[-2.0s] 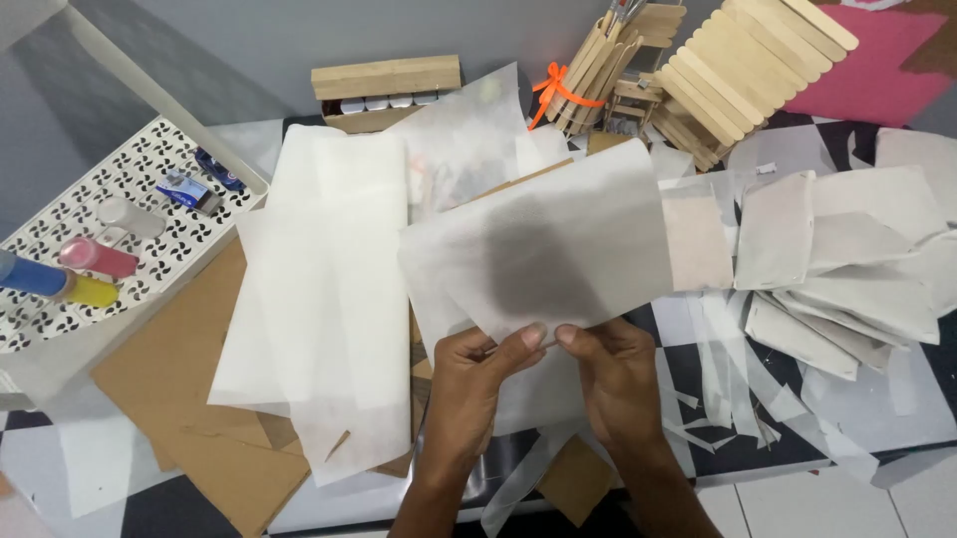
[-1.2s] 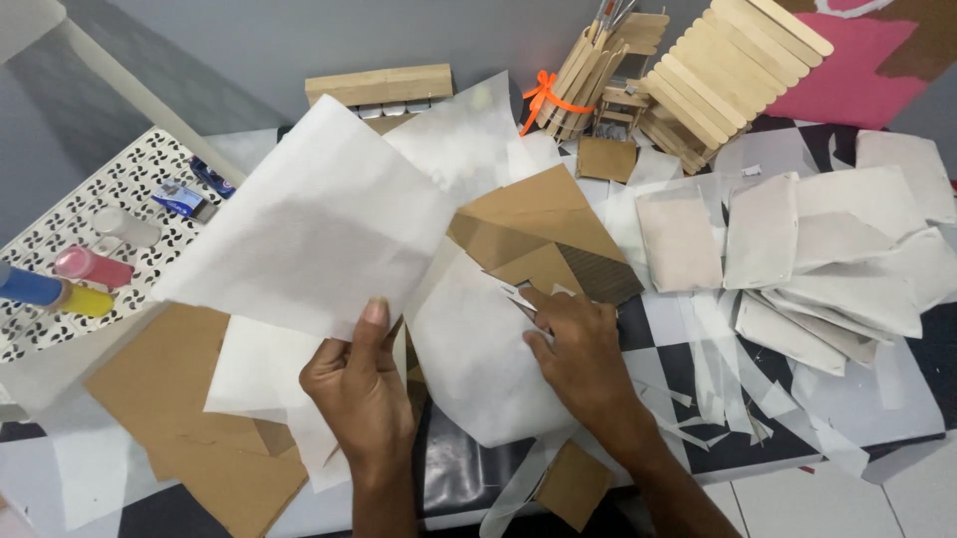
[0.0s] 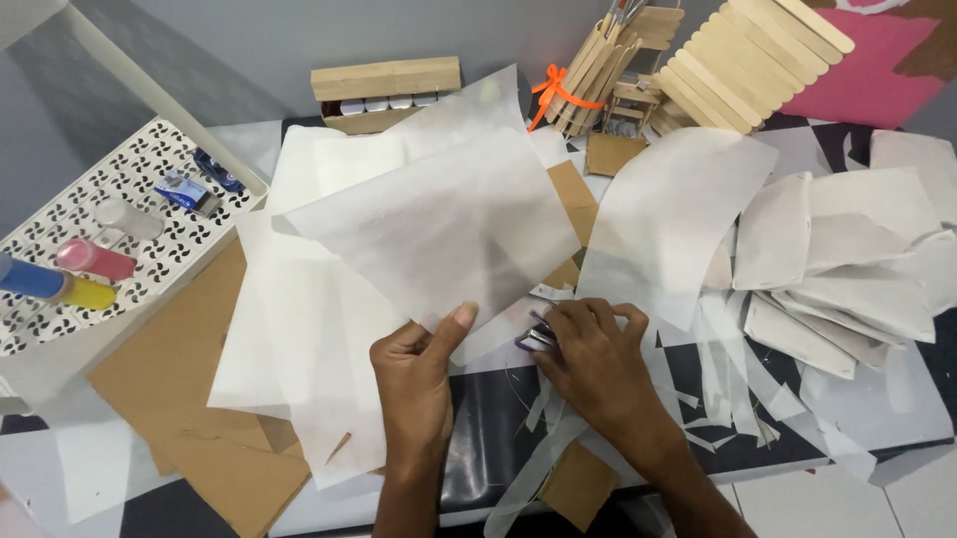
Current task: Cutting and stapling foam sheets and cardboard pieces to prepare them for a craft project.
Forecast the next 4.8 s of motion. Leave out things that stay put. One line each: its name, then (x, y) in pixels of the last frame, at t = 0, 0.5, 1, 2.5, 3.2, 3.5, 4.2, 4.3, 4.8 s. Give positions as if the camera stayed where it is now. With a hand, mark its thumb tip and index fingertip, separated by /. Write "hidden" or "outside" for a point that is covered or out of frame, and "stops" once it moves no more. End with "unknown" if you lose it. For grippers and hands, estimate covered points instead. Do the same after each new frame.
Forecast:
folded white foam sheet pouch: (441, 227) (476, 231) (505, 229) (536, 239) (398, 242) (403, 251) (397, 252) (394, 252) (409, 255)
purple stapler: (538, 335) (552, 350) (557, 339) (608, 345) (614, 295) (674, 306) stops
black-handled scissors: (558, 296) (558, 296) (558, 296) (558, 296) (558, 296) (558, 296) (578, 312) stops
left hand: (465, 312)/(444, 370) (489, 318)/(497, 335) (505, 322)/(486, 381) (513, 325)/(515, 355) (442, 302)/(459, 281) (450, 304)/(457, 284) (444, 303)/(456, 280) (443, 304)/(459, 284) (452, 308)/(460, 281)
right hand: (534, 358)/(546, 314) (578, 352)/(553, 311) (564, 344)/(536, 299) (577, 319)/(582, 314) (586, 299)/(623, 263) (557, 319)/(581, 260) (617, 329)/(591, 295) (611, 327)/(586, 283) (591, 333)/(583, 288)

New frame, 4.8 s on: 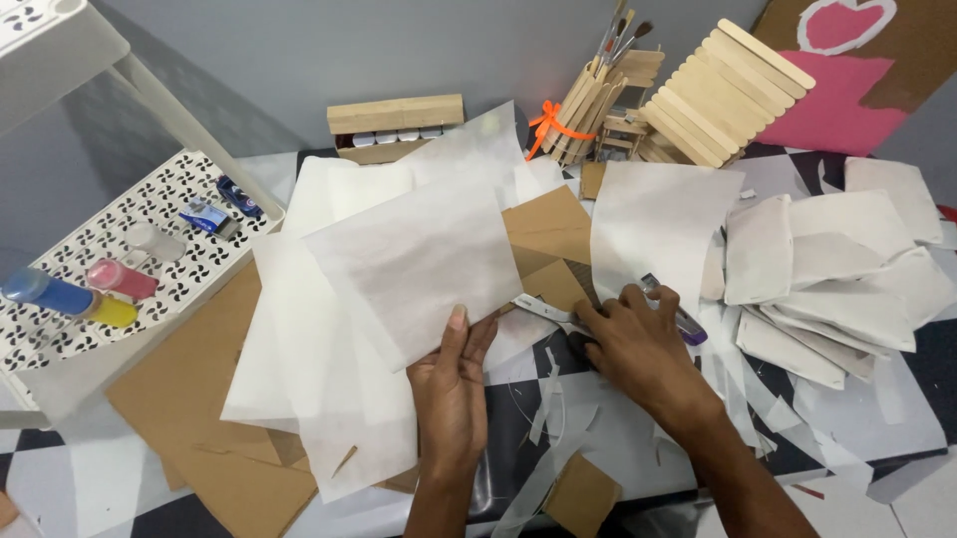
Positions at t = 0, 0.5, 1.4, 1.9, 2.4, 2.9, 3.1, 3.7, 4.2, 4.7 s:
folded white foam sheet pouch: (419, 269) (415, 272) (415, 270) (415, 257) (436, 263) (444, 261) (445, 262) (483, 271) (492, 285) (512, 286)
loose translucent white foam sheet: (658, 232) (613, 216) (612, 205) stops
black-handled scissors: (574, 321) (596, 259) (664, 265) (554, 379) (551, 375) (553, 369) (552, 368) (562, 346) (575, 332) (592, 321)
left hand: (459, 318)/(466, 295) (454, 319)/(468, 296) (459, 319)/(457, 288) (466, 317)/(475, 288) (483, 326)/(477, 297) (486, 328)/(471, 290) (487, 327)/(466, 288) (513, 337)/(512, 307) (533, 354)/(522, 316) (547, 375)/(536, 342)
right hand: (590, 347)/(582, 304) (589, 303)/(585, 253) (629, 315)/(626, 250) (559, 460)/(527, 364) (533, 453)/(519, 352) (553, 442)/(523, 352) (551, 440)/(523, 357) (546, 419)/(534, 348) (564, 400)/(545, 342) (580, 377)/(568, 343)

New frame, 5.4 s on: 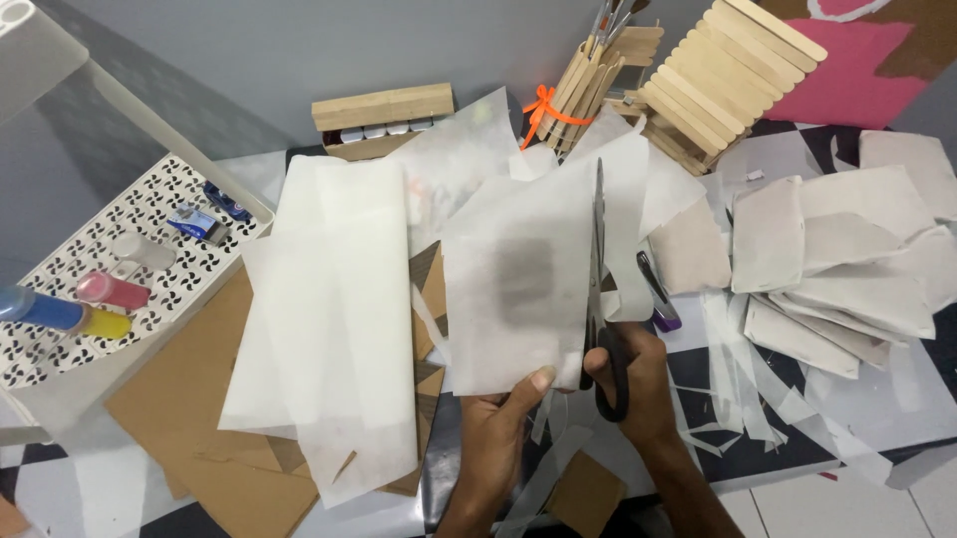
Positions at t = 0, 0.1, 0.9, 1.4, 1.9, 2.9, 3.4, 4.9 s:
folded white foam sheet pouch: (520, 281) (524, 281) (453, 275) (461, 282) (469, 314) (470, 324) stops
black-handled scissors: (600, 302) (604, 302) (667, 391) (660, 404) (645, 384) (623, 377) (632, 380) (627, 360)
left hand: (543, 383)/(531, 339) (541, 379)/(529, 334) (429, 375)/(444, 328) (394, 391)/(408, 347) (400, 403)/(419, 361) (410, 406)/(430, 368) stops
right hand: (585, 361)/(603, 368) (584, 360)/(582, 312) (772, 444)/(627, 407) (735, 502)/(632, 420) (700, 443)/(615, 404) (656, 441)/(602, 391) (671, 443)/(599, 388) (679, 423)/(673, 362)

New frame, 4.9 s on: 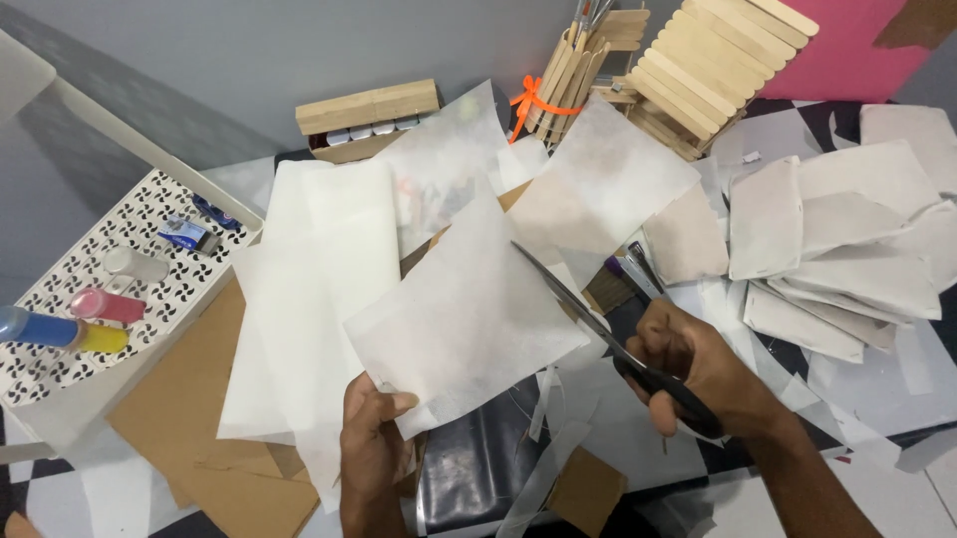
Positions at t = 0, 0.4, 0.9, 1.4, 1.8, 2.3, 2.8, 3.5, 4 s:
folded white foam sheet pouch: (464, 321) (482, 318) (496, 326) (499, 327) (492, 325) (459, 281) (522, 314) (525, 321) (465, 290)
black-handled scissors: (616, 348) (630, 345) (626, 338) (627, 328) (622, 309) (613, 303) (542, 239) stops
white foam offcut: hidden hidden (533, 216) (529, 213) (550, 296) stops
left hand: (400, 406)/(422, 366) (411, 401)/(431, 358) (423, 408)/(443, 364) (426, 402)/(447, 368) (424, 396)/(446, 368) (434, 371)/(447, 354) (470, 391)/(486, 364) (405, 336)/(456, 317) (486, 328)/(486, 303)
right hand: (666, 410)/(664, 349) (679, 418)/(639, 337) (657, 427)/(639, 329) (654, 405)/(645, 324) (650, 381)/(652, 317) (615, 323)/(621, 296) (598, 334)/(588, 270) (596, 325)/(581, 307) (539, 349)/(534, 331)

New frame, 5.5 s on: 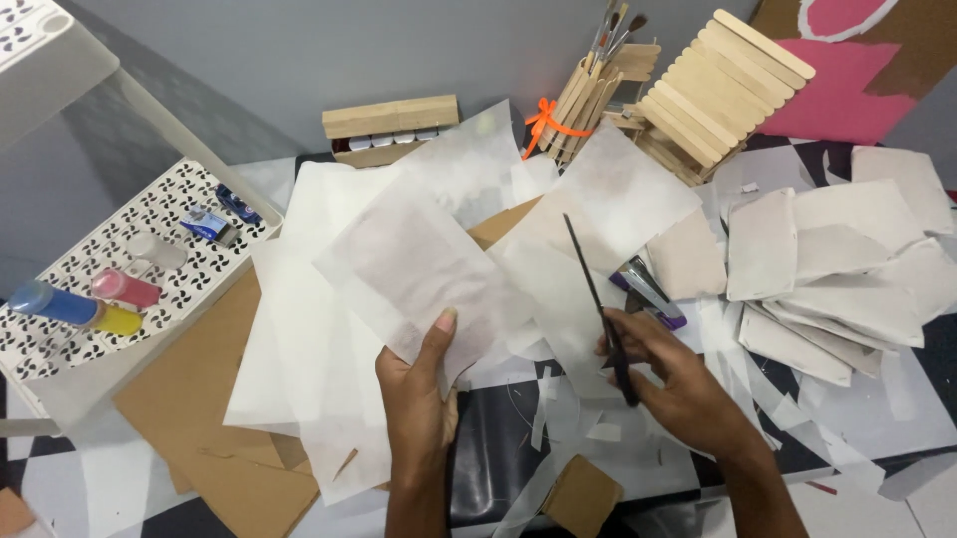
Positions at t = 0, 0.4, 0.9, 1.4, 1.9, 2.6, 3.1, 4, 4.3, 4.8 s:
folded white foam sheet pouch: (422, 287) (418, 276) (431, 272) (430, 267) (430, 271) (439, 280) (444, 283) stops
black-handled scissors: (606, 321) (575, 372) (580, 365) (572, 372) (566, 372) (564, 370) (563, 370) (562, 365) stops
left hand: (443, 323)/(444, 304) (437, 316)/(438, 294) (450, 313)/(454, 301) (447, 310)/(450, 299) (445, 317)/(446, 297) (459, 324)/(462, 309) (466, 324)/(467, 320) (470, 325)/(470, 320) (473, 327)/(475, 321) (468, 329)/(469, 311)
right hand: (622, 374)/(599, 311) (578, 451)/(561, 355) (574, 446)/(561, 351) (569, 451)/(557, 365) (559, 451)/(553, 365) (582, 451)/(547, 367) (568, 451)/(550, 364) (559, 442)/(551, 365) (550, 428)/(553, 360) (574, 442)/(550, 362)

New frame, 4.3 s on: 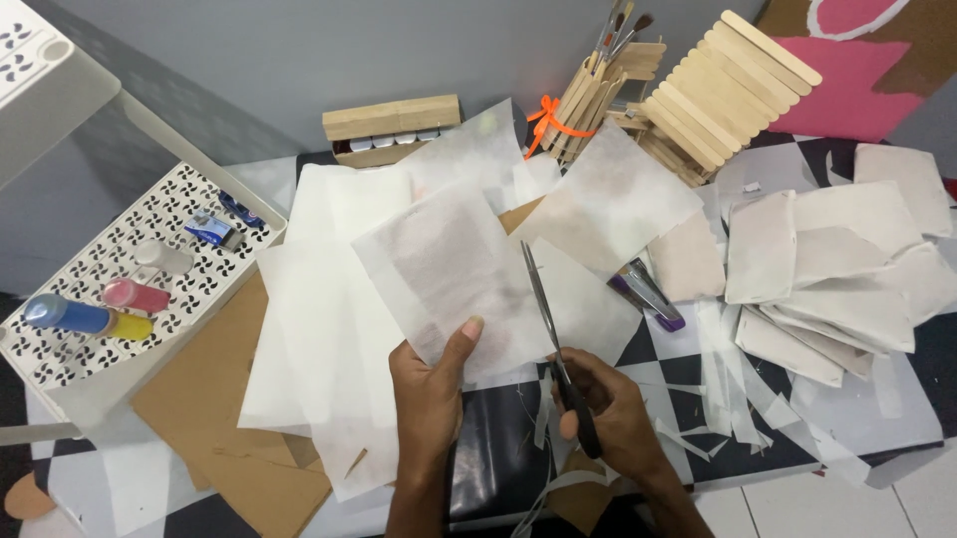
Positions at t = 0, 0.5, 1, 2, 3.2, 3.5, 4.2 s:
folded white foam sheet pouch: (452, 287) (446, 285) (473, 290) (471, 285) (413, 288) (415, 284) (405, 286)
black-handled scissors: (561, 359) (565, 362) (570, 364) (595, 325) (560, 343) (540, 396) (534, 389)
left hand: (471, 328)/(473, 320) (466, 330)/(467, 311) (486, 333)/(490, 338) (492, 333)/(459, 284) (449, 312)/(438, 274) (448, 307)/(459, 285) (447, 309)/(445, 281)
right hand: (547, 422)/(550, 355) (569, 437)/(547, 357) (562, 426)/(554, 347) (565, 386)/(568, 320) (538, 407)/(539, 330) (518, 455)/(513, 371) (509, 448)/(511, 371)

